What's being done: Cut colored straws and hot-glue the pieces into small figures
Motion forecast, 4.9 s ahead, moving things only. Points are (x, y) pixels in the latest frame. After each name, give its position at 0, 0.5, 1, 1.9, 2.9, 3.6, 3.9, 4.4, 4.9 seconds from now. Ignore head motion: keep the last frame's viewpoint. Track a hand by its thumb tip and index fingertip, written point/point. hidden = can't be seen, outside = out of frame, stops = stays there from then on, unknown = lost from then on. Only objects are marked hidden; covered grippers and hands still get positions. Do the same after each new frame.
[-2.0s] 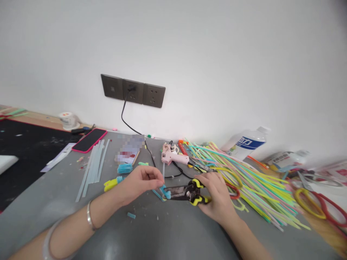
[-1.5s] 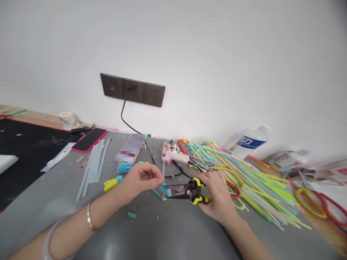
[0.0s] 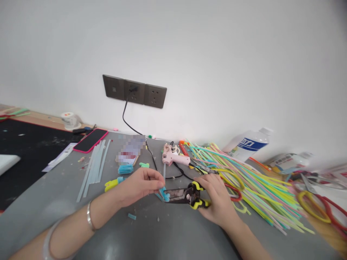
black and yellow cutters: (193, 195) (193, 194) (193, 193) (193, 194) (195, 194) (200, 194) (199, 198) (200, 195) (197, 195)
small folded blue pipe cleaner: (164, 194) (165, 193) (165, 190) (165, 191) (166, 190) (175, 188) (173, 196) (173, 190) (169, 193)
left hand: (168, 187)/(162, 188) (167, 183)/(162, 183) (165, 180)/(161, 181) (168, 181)/(163, 183) (167, 181)/(164, 182) (163, 171)/(166, 181) (165, 173)/(167, 184) (156, 159)/(157, 171) (168, 184)/(161, 198)

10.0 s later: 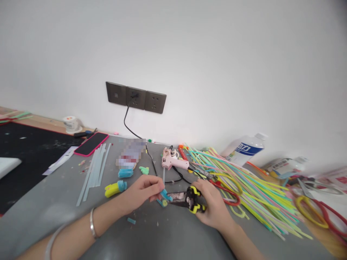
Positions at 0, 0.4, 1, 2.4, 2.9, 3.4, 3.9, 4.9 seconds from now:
black and yellow cutters: (192, 199) (193, 199) (192, 199) (193, 198) (194, 196) (196, 195) (228, 186) (212, 217)
small folded blue pipe cleaner: (166, 196) (166, 196) (167, 195) (167, 194) (166, 192) (165, 190) (163, 178) (164, 195)
left hand: (167, 183)/(157, 197) (167, 183)/(157, 198) (168, 183)/(157, 197) (167, 182)/(157, 196) (164, 180)/(156, 194) (161, 178)/(155, 193) (159, 173)/(158, 180) (157, 170)/(150, 180)
right hand: (196, 201)/(190, 188) (196, 201)/(190, 188) (195, 200)/(190, 188) (198, 200)/(191, 186) (197, 197)/(192, 184) (199, 196)/(195, 181) (214, 184)/(221, 171) (211, 227)/(209, 206)

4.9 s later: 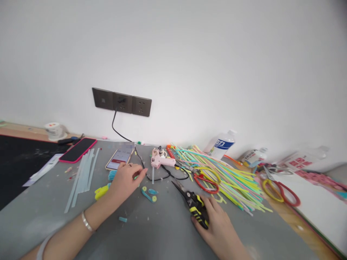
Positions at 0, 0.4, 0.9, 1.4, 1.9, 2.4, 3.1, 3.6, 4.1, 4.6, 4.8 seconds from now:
black and yellow cutters: (195, 205) (189, 206) (186, 203) (183, 197) stops
long bent blue pipe cleaner: hidden hidden hidden hidden hidden (197, 151) (180, 169) (149, 203) (146, 196) stops
left hand: (146, 170)/(140, 180) (146, 171)/(138, 183) (146, 172)/(138, 185) (143, 173)/(135, 186) (144, 173)/(136, 185) (144, 173)/(137, 186) (148, 177)/(151, 180) (155, 185)/(151, 190) (153, 179)/(147, 191) stops
right hand: (197, 216)/(195, 198) (191, 213)/(189, 191) (187, 194)/(187, 192) (194, 163)/(192, 164) (196, 162)/(193, 163) (200, 151)/(198, 153) (179, 156)/(179, 159) (158, 185)/(157, 186) (186, 160)/(186, 166) (189, 162)/(187, 163) (191, 159)/(187, 159)

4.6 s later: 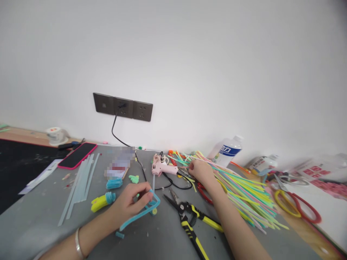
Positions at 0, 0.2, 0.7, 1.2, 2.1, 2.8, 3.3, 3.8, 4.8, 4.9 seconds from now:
long bent blue pipe cleaner: (146, 211) (146, 210) (148, 212) (148, 213) (152, 222) (193, 155) (193, 165) stops
short straight blue pipe cleaner: hidden hidden hidden hidden (152, 184) (147, 175) (151, 177) (150, 188) (169, 189) (170, 189)
left hand: (153, 192)/(147, 204) (153, 191)/(147, 203) (154, 191)/(153, 201) (155, 193)/(152, 203) (155, 201)/(156, 207) (149, 181)/(153, 185) (150, 186)/(152, 190) (153, 197)/(153, 192) (153, 193)/(157, 193) (151, 191)/(156, 194)
right hand: (193, 170)/(190, 170) (194, 166)/(190, 165) (205, 155)/(202, 156) (193, 161)/(186, 158) (151, 187)/(155, 188) (196, 153)/(203, 165) outside (170, 224)/(177, 240) (159, 191)/(162, 192) (161, 189)/(164, 192)

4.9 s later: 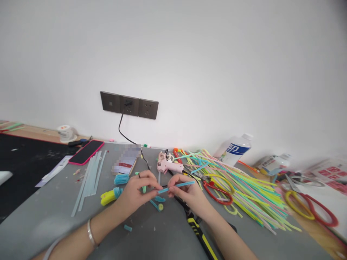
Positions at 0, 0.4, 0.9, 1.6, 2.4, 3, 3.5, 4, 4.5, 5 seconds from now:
short straight blue pipe cleaner: (176, 186) (175, 194) (173, 195) (171, 197) (173, 194) (173, 194) (175, 194) (179, 196) (178, 202) (176, 205)
left hand: (158, 188)/(163, 191) (154, 187)/(159, 190) (153, 187)/(158, 191) (155, 189)/(158, 192) (155, 189)/(159, 193) (156, 190)/(159, 193) (157, 189)/(159, 193) (163, 195)/(164, 201) (164, 202)/(160, 207) (166, 187)/(160, 196)
right hand: (168, 186)/(170, 189) (168, 196)/(171, 197) (166, 196)/(169, 198) (167, 199)/(168, 200) (167, 195)/(168, 196) (168, 195)/(167, 198) (171, 194)/(169, 197) (168, 193)/(167, 197) (165, 197)/(165, 201) (167, 198)/(165, 200)

